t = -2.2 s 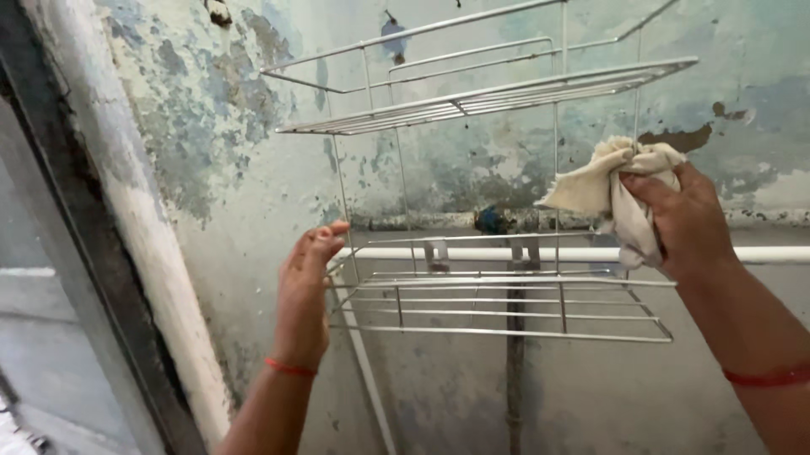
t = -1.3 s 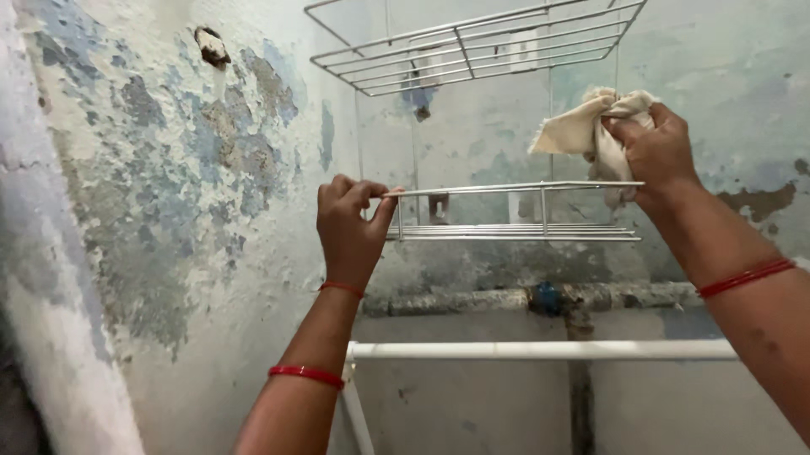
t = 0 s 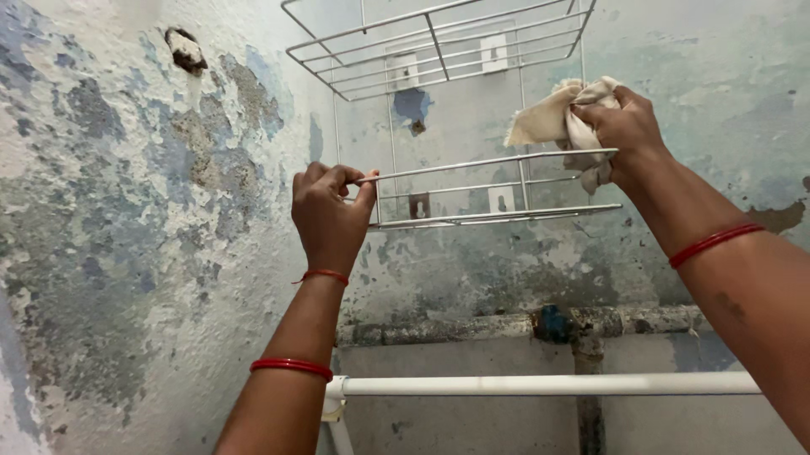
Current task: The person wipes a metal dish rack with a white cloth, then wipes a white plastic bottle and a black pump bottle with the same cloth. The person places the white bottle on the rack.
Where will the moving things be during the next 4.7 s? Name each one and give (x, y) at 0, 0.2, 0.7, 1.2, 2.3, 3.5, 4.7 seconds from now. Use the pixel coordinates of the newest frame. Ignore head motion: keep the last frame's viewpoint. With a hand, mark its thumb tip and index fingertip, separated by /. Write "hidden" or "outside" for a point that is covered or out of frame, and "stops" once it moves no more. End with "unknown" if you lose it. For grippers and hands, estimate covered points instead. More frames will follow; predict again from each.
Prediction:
two-tier metal wire rack: (458, 124) (456, 123) (461, 130) (456, 141) stops
white cloth: (570, 121) (566, 120) (568, 139) (606, 107) (507, 105) (399, 203) (488, 245)
left hand: (374, 177)/(360, 185) (375, 175)/(362, 184) (385, 190)/(373, 197) (401, 228)/(398, 200) (432, 211)/(437, 180) (427, 241)/(364, 180) (401, 253)/(369, 198)
right hand: (580, 106)/(586, 85) (577, 103)/(583, 83) (574, 125)/(579, 108) (600, 105)/(614, 75) (509, 93)/(516, 110) (406, 214)/(393, 188) (475, 255)/(474, 221)

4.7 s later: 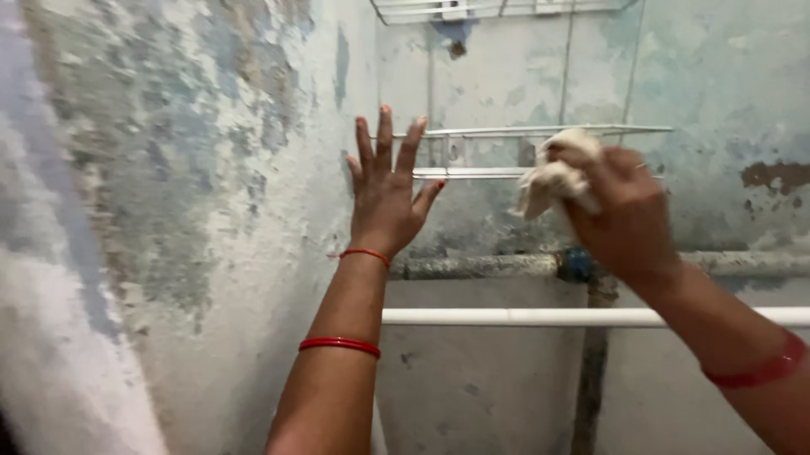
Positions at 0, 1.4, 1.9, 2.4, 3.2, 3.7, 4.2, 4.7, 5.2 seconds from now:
white cloth: (559, 174) outside outside outside outside (632, 103) (616, 206) (460, 212) (433, 258)
left hand: (444, 184)/(422, 120) (435, 46)/outside outside (535, 25)/outside (603, 57)/outside (629, 129)/(616, 79) (608, 142)/(602, 91) (475, 143)/(454, 104) (468, 156)/(449, 111)
right hand: (542, 185)/(548, 148) outside unknown

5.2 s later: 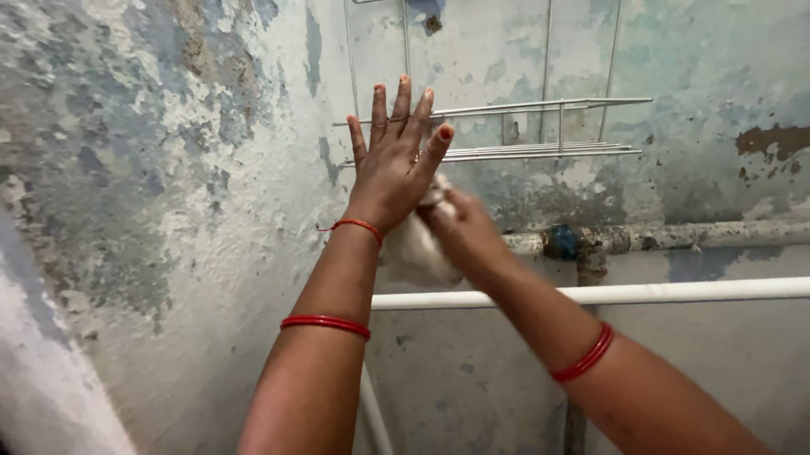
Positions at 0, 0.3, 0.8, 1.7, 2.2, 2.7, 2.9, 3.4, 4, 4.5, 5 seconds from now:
white cloth: (420, 243) (453, 220) (472, 171) (417, 171) (407, 165) (405, 180) (449, 154) (384, 205) (345, 126) (328, 127) (458, 105)
left hand: (447, 136)/(429, 88) (483, 262)/(442, 172) (478, 200)/(479, 157) (424, 165)/(397, 154) (402, 168)/(383, 162) (409, 163)/(387, 166) (462, 145)/(438, 142) (403, 210)/(359, 187) (349, 142)/(332, 98) (340, 148)/(324, 106) (464, 130)/(476, 103)
right hand: (434, 197)/(431, 199) (451, 201)/(441, 185) (504, 119)/(502, 81) (505, 123)/(510, 85) (506, 125)/(506, 90) (508, 121)/(505, 87) (509, 120)/(503, 86) (511, 122)/(503, 94) (515, 118)/(505, 89) (529, 113)/(512, 81) (603, 105)/(591, 105)

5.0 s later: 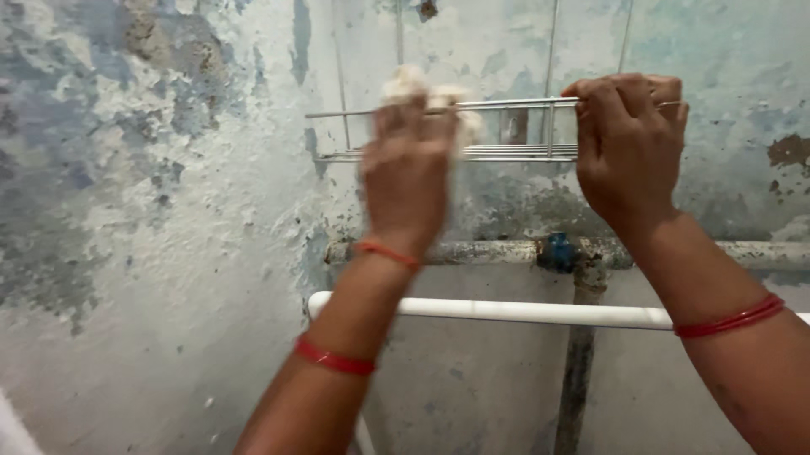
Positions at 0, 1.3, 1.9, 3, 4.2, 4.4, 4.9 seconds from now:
white cloth: (430, 106) (431, 160) (432, 163) (536, 271) (463, 194) (472, 239) (556, 178)
left hand: (438, 134)/(450, 105) (431, 146)/(420, 140) (426, 145)/(412, 146) (524, 292)/(506, 259) (402, 203)/(417, 115) (399, 205)/(428, 124) (414, 202)/(425, 146)
right hand: (587, 109)/(574, 108) (596, 120)/(572, 112) (592, 114)/(571, 111) (525, 290)/(537, 239) (470, 181)/(481, 167) (470, 252)/(469, 213) (565, 201)/(550, 165)

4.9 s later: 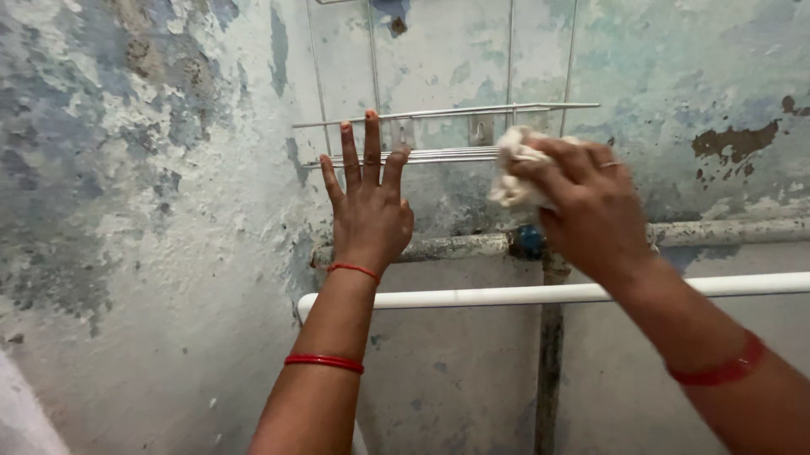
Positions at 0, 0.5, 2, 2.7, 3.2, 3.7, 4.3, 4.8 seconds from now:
white cloth: (523, 171) (521, 100) (520, 15) outside outside (606, 12) (588, 84) (577, 99)
left hand: (395, 200)/(403, 147) (418, 197)/(382, 122) (375, 95)/(308, 17) (378, 22)/outside (379, 27)/outside (531, 136)/(503, 65) (550, 161)/(525, 81) (550, 159)/(523, 78)
right hand: (532, 191)/(517, 159) (525, 130)/(530, 87) (522, 38)/outside outside outside (606, 13)/outside (598, 71)/(595, 44) (587, 98)/(576, 75)

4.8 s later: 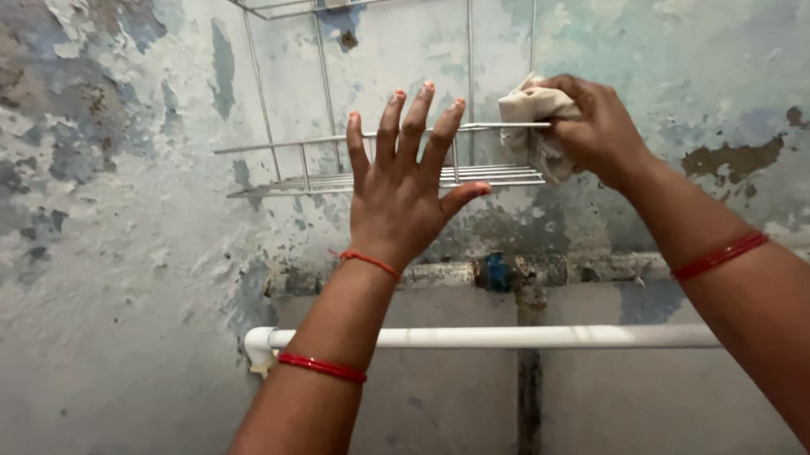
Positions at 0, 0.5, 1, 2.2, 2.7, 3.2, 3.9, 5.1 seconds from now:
white cloth: (537, 120) (533, 199) (457, 224) (359, 281) (323, 279) (313, 197) (366, 206) (319, 236)
left hand: (493, 191)/(457, 104) (476, 186)/(450, 104) (330, 179)/(320, 127) (324, 187)/(303, 133) (314, 290)/(306, 265) (321, 193)/(292, 190) (375, 205)/(335, 189) (318, 233)/(304, 230)
right hand: (546, 119)/(534, 95) (552, 180)/(526, 176) (466, 205)/(454, 199) (368, 274)/(367, 239) (332, 316)/(314, 263) (320, 194)/(311, 129) (327, 185)/(307, 131) (352, 181)/(310, 144)

